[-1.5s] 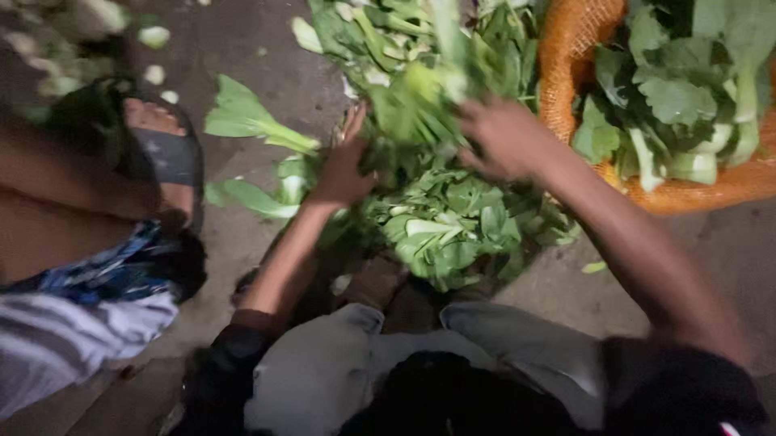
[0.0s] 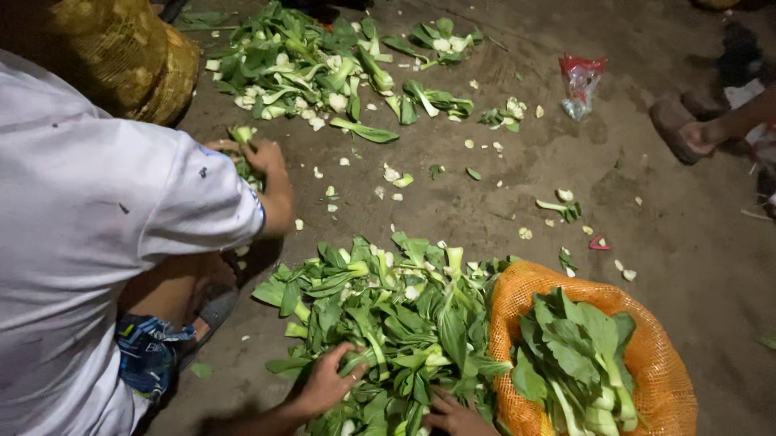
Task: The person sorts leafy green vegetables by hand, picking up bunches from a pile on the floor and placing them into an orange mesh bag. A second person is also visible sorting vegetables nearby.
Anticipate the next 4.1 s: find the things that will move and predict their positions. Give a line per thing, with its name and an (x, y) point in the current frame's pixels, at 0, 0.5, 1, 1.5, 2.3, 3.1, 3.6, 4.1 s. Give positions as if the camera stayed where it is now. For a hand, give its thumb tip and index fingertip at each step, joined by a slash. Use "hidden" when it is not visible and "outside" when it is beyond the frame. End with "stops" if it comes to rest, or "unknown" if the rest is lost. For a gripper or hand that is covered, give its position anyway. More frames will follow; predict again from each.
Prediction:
bunch of bok choy: hidden hidden hidden hidden (418, 363) (399, 349) (366, 324) (333, 297)
bok choy stalk with long leaf: (467, 361) (467, 361) (461, 384) (470, 407) (460, 294) (474, 341) (474, 341) hidden
heap of loose green leaves: (388, 345) (421, 379) stops
left hand: (366, 364)/(359, 349) (379, 333)/(380, 337) (397, 379)/(402, 354) (401, 411)/(396, 365) (401, 338)/(408, 321) (367, 342)/(373, 321) (379, 353)/(383, 344) (334, 306)/(348, 308)
right hand: (435, 433)/(421, 418) (451, 408)/(436, 386) (474, 395)/(476, 389) (475, 368)/(478, 343) (483, 333)/(484, 331) (434, 370)/(451, 339) (380, 430)/(391, 375) unknown

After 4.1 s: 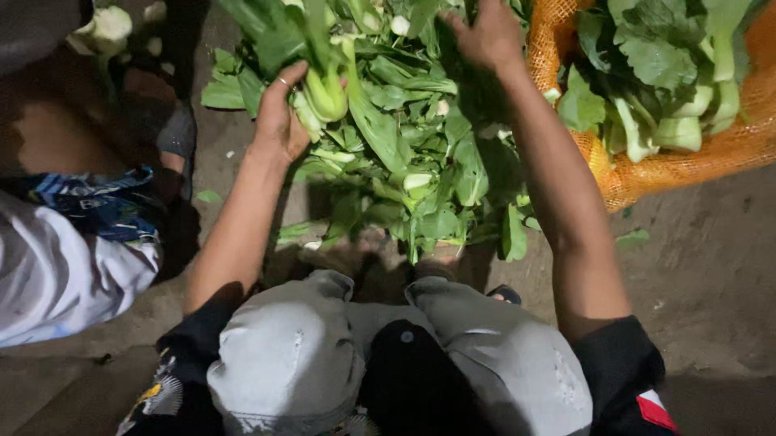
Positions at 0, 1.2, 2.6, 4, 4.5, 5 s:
bunch of bok choy: (297, 55) (309, 40) (339, 97) hidden hidden hidden
bok choy stalk with long leaf: hidden (436, 36) (375, 95) hidden hidden hidden
left hand: (301, 67)/(324, 65) (349, 54)/(347, 30) (374, 111)/(388, 103) unknown

